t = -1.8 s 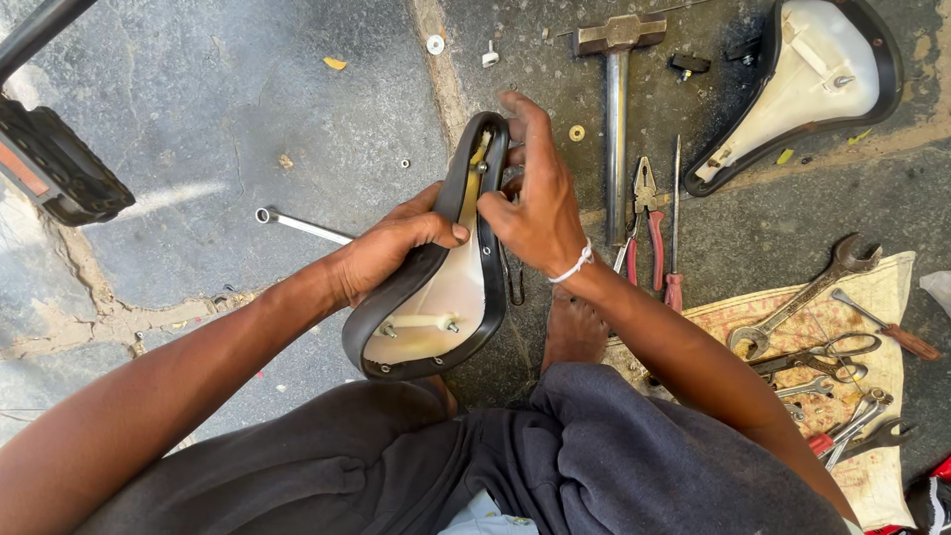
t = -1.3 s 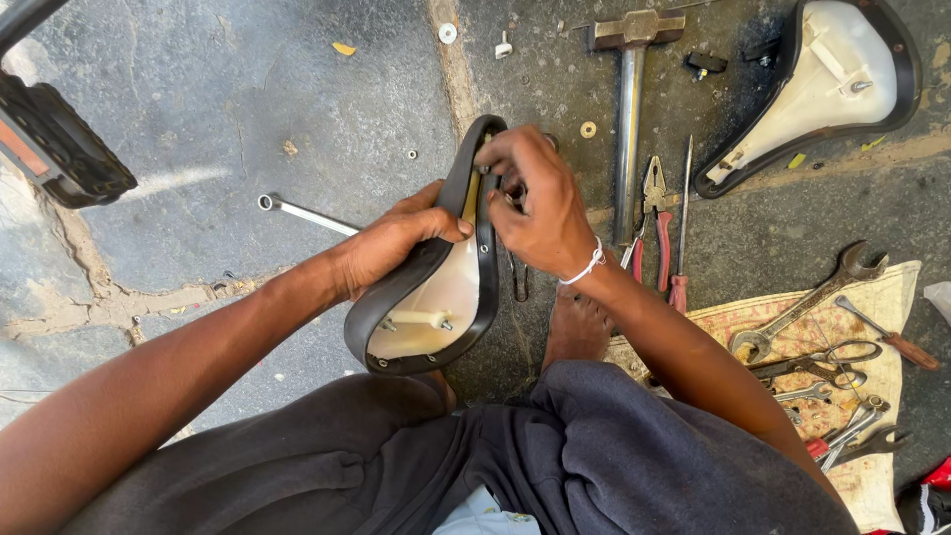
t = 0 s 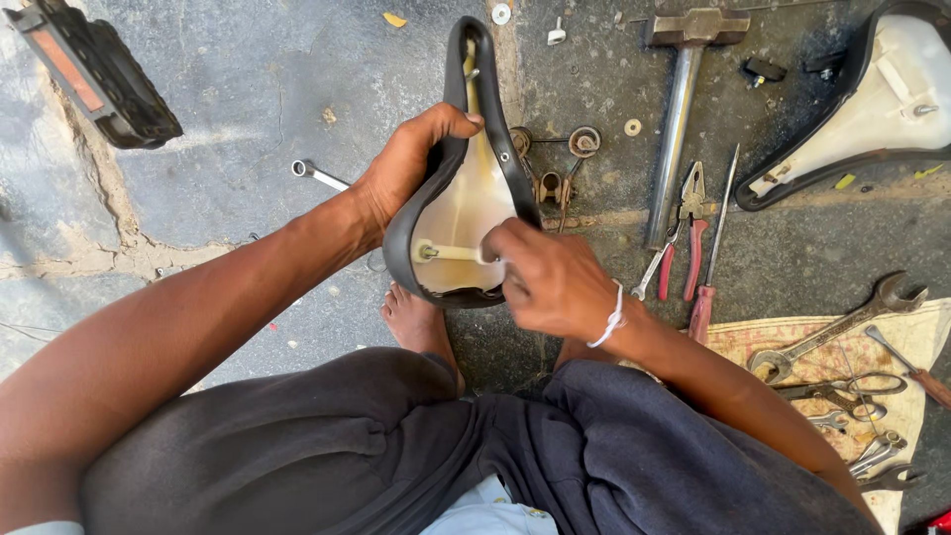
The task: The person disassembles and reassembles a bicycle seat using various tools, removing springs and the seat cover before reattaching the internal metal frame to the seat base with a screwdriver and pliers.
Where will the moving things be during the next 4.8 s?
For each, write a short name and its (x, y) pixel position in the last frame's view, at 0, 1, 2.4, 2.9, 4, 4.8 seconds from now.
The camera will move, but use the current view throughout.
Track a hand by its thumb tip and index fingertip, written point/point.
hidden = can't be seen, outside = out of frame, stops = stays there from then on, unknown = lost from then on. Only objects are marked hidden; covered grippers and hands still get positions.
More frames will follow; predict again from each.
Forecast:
black bicycle saddle with pinkish-white underside: (464, 193) (462, 184) (453, 171) (451, 162) (422, 162) (378, 155)
metal saddle frame with coil springs: (551, 181) (551, 181) (551, 181) (551, 181) (551, 181) (552, 210)
left hand: (469, 120)/(494, 146) (461, 107)/(484, 140) (477, 126)/(447, 115) (477, 126)/(434, 107) (436, 126)/(420, 110) (340, 95)/(374, 104)
right hand: (514, 276)/(499, 257) (520, 263)/(503, 242) (469, 241)/(462, 236) (470, 243)/(452, 233) (623, 96)/(609, 72) (553, 213)/(552, 208)

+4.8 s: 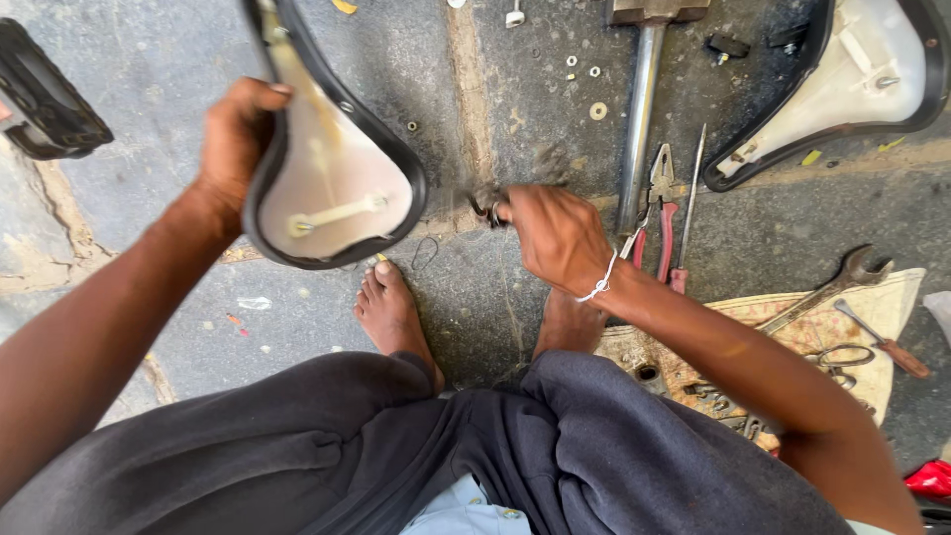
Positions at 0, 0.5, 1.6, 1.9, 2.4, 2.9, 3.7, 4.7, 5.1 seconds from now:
black bicycle saddle with pinkish-white underside: (327, 156) (329, 167) (412, 192) (411, 189) (413, 191) (415, 190) (429, 195) (427, 193) (431, 185)
metal saddle frame with coil springs: (508, 205) (509, 181) (444, 182) (449, 178) (491, 192) (476, 200) (442, 210) (443, 196) (452, 186)
left hand: (280, 95)/(319, 104) (279, 82)/(322, 98) (391, 74)/(451, 109) (397, 83)/(454, 116) (394, 86)/(434, 104) (397, 93)/(434, 96) (405, 92)/(451, 97) (407, 86)/(454, 101) (407, 89)/(453, 89)
right hand: (516, 207)/(515, 201) (503, 221)/(516, 160) (421, 174)/(470, 86) (416, 182)/(469, 87) (458, 205)/(478, 143) (438, 216)/(478, 134) (414, 216)/(475, 109) (416, 196)/(477, 90) (417, 198)/(482, 89)

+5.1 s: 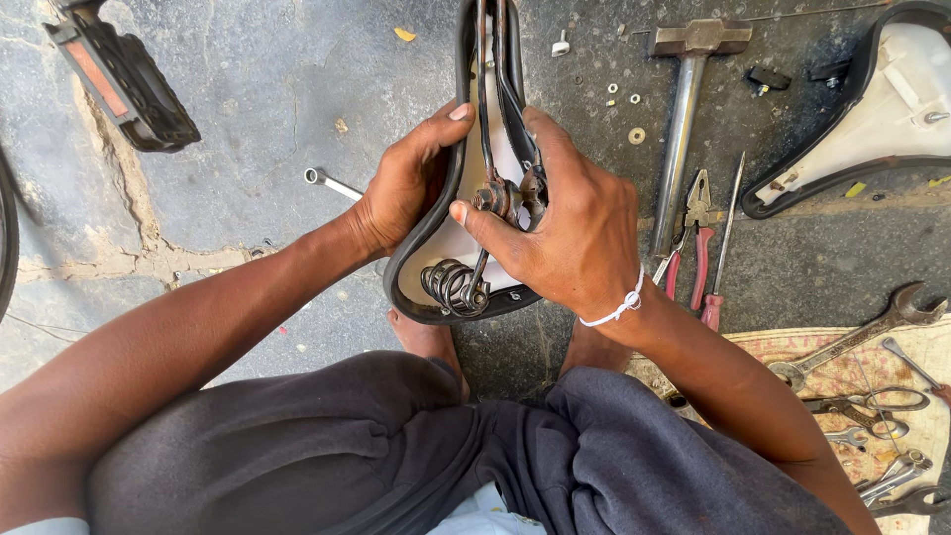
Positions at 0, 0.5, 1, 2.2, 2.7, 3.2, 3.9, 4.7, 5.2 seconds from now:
black bicycle saddle with pinkish-white underside: (475, 201) (473, 208) (467, 211) (473, 193) (468, 199) (466, 197) (468, 198) (477, 229) (472, 239)
metal saddle frame with coil springs: (502, 198) (496, 203) (496, 207) (489, 216) (509, 219) (558, 235) (528, 246) (519, 231) (515, 229)
left hand: (460, 113)/(500, 114) (456, 112)/(499, 124) (450, 116)/(496, 141) (482, 153)/(496, 125) (473, 139)/(495, 114) (465, 138)/(487, 108) (471, 142)/(489, 121) (490, 141)/(509, 149) (484, 142)/(501, 168)
right hand: (463, 211)/(529, 114) (459, 210)/(521, 112) (460, 214)/(524, 117) (458, 232)/(525, 124) (479, 214)/(542, 116) (515, 262)/(531, 171) (488, 265)/(530, 169) (481, 237)/(530, 171) (479, 231)/(523, 175)

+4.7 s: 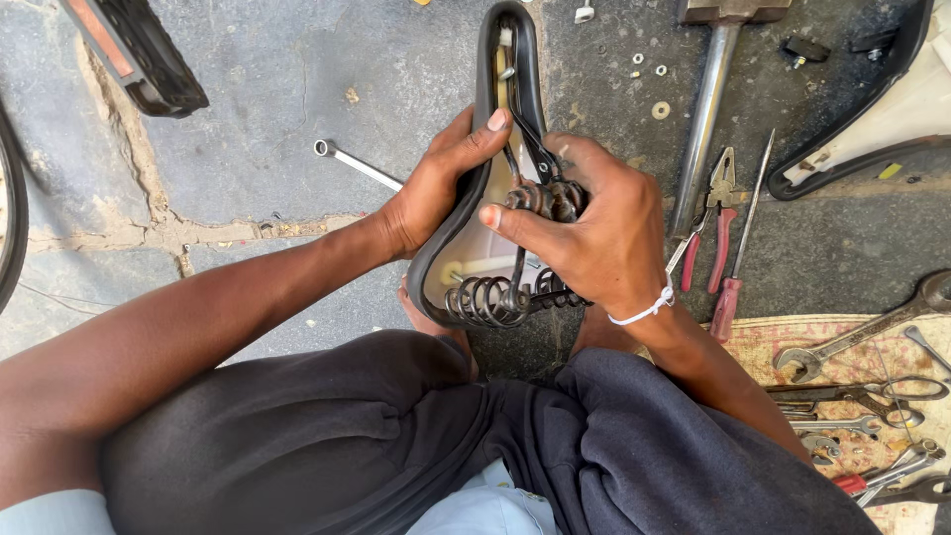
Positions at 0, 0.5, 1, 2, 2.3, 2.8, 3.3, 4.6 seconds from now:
black bicycle saddle with pinkish-white underside: (487, 208) (483, 218) (480, 212) (496, 209) (494, 212) (494, 209) (497, 208) (459, 209)
metal saddle frame with coil springs: (532, 211) (527, 209) (526, 207) (543, 212) (547, 213) (544, 218) (540, 220) (497, 216)
left hand: (503, 114)/(522, 124) (496, 116)/(513, 144) (494, 115)/(513, 144) (517, 113)/(528, 142) (513, 113)/(523, 145) (496, 100)/(529, 142) (491, 105)/(525, 144) (460, 119)/(484, 145)
right hand: (492, 216)/(544, 147) (491, 210)/(536, 152) (489, 213)/(536, 150) (510, 215)/(556, 150) (509, 217)/(554, 153) (507, 224)/(555, 151) (503, 224)/(549, 151) (466, 225)/(505, 168)

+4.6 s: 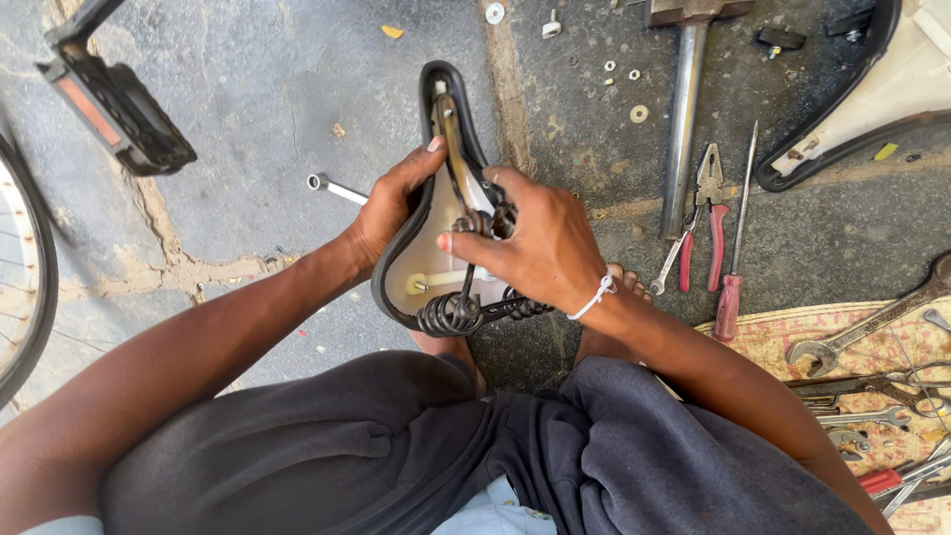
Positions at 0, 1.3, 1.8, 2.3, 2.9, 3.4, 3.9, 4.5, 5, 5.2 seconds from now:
black bicycle saddle with pinkish-white underside: (443, 226) (426, 183) stops
metal saddle frame with coil springs: (478, 230) (445, 127) (407, 117) (406, 129) (427, 151) (434, 154) (413, 116) (400, 138) (410, 131) (421, 150)
long screwdriver with pink handle: (739, 238) (749, 193) (712, 253) (711, 250) (679, 220) (674, 216) (619, 207) (630, 199) (709, 197) (739, 217)
left hand: (436, 139)/(464, 161) (452, 158)/(448, 101) (435, 152)/(397, 95) (445, 157)/(412, 128) (449, 181)/(429, 151) (458, 185)/(438, 158) (433, 130)/(406, 121) (404, 146)/(372, 110) (419, 151)/(386, 106) (406, 161)/(389, 110)
right hand: (447, 242)/(484, 183) (711, 215)/(740, 199) (752, 266)/(747, 277) (694, 288)/(711, 284) (738, 289)/(732, 239) (739, 280)/(734, 234) (673, 269)/(653, 222) (696, 255)/(670, 205) (789, 261)/(766, 207) (814, 265)/(798, 218)

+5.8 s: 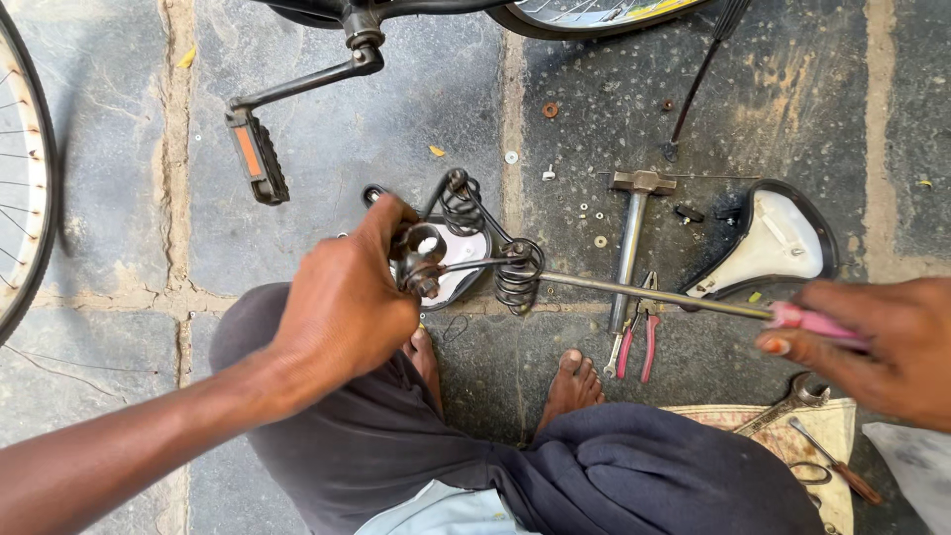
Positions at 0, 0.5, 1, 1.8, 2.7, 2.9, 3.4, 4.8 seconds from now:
metal saddle frame with coil springs: (446, 256) (442, 289) (415, 281) (364, 261) (362, 280) (382, 289) (426, 319) (451, 371)
long screwdriver with pink handle: (713, 306) (770, 300) (727, 298) (802, 325) (791, 303) (812, 271) (869, 175) (751, 233)
left hand: (407, 285)/(410, 228) (429, 324)/(406, 288) (397, 327)/(388, 290) (374, 327)/(383, 276) (381, 340)/(383, 291) (398, 350)/(400, 300) (442, 373)/(436, 327) (441, 432)/(447, 373)
right hand: (758, 348)/(764, 325) (805, 332)/(831, 331) (752, 344)/(788, 333) (837, 425)/(850, 430) (794, 407)/(806, 403) (791, 390)/(808, 382) (790, 270)/(814, 258) (797, 292)/(833, 277)

